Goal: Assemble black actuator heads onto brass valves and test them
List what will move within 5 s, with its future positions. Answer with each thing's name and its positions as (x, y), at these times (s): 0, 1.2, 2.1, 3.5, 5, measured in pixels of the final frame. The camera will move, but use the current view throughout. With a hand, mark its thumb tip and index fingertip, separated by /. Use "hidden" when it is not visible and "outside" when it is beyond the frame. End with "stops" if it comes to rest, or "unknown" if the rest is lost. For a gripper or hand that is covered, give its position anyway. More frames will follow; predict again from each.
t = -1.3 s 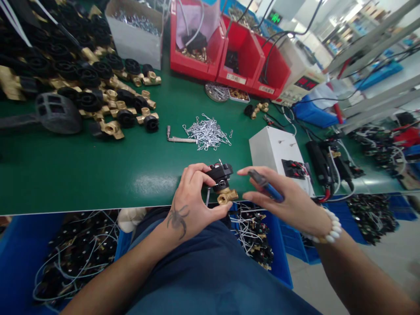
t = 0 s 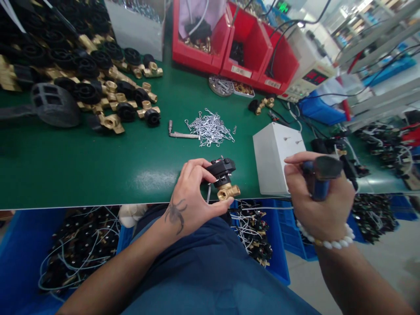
black actuator head with brass valve: (223, 179) (223, 179) (224, 180) (235, 173) (243, 180)
blue-handled pliers: (322, 175) (249, 184) (279, 178) hidden (239, 177)
left hand: (226, 195)/(214, 182) (224, 197)/(214, 185) (225, 198)/(215, 186) (242, 203)/(244, 164) (240, 157)/(239, 162)
right hand: (276, 172)/(270, 165) (269, 181)/(258, 181) (272, 177)/(264, 175) (244, 175)/(237, 142) (284, 130)/(284, 131)

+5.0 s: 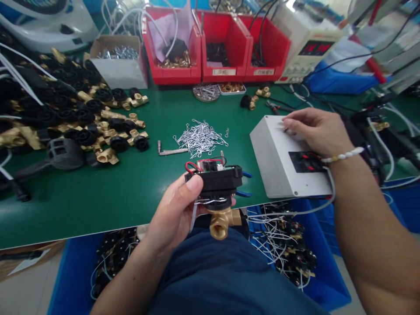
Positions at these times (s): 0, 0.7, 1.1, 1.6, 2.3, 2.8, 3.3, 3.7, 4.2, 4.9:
black actuator head with brass valve: (217, 194) (219, 190) (217, 186) (214, 188) (206, 187) (203, 182) (196, 176) (191, 178) (194, 180) (194, 175)
left hand: (202, 173)/(217, 174) (234, 209)/(212, 169) (201, 167)/(214, 164) (195, 168)/(209, 161) (181, 165)/(207, 166) (177, 164)/(196, 160) (177, 157)/(202, 164) (169, 159)/(203, 168) (169, 161)/(201, 167) (172, 166)/(199, 161)
right hand: (281, 121)/(282, 122) (288, 118)/(286, 124) (262, 169)/(263, 164) (239, 191)/(232, 183) (293, 106)/(297, 94) (283, 123)/(285, 125) (293, 106)/(290, 129) (286, 106)/(283, 125) (290, 111)/(283, 123) (288, 110)/(284, 125)

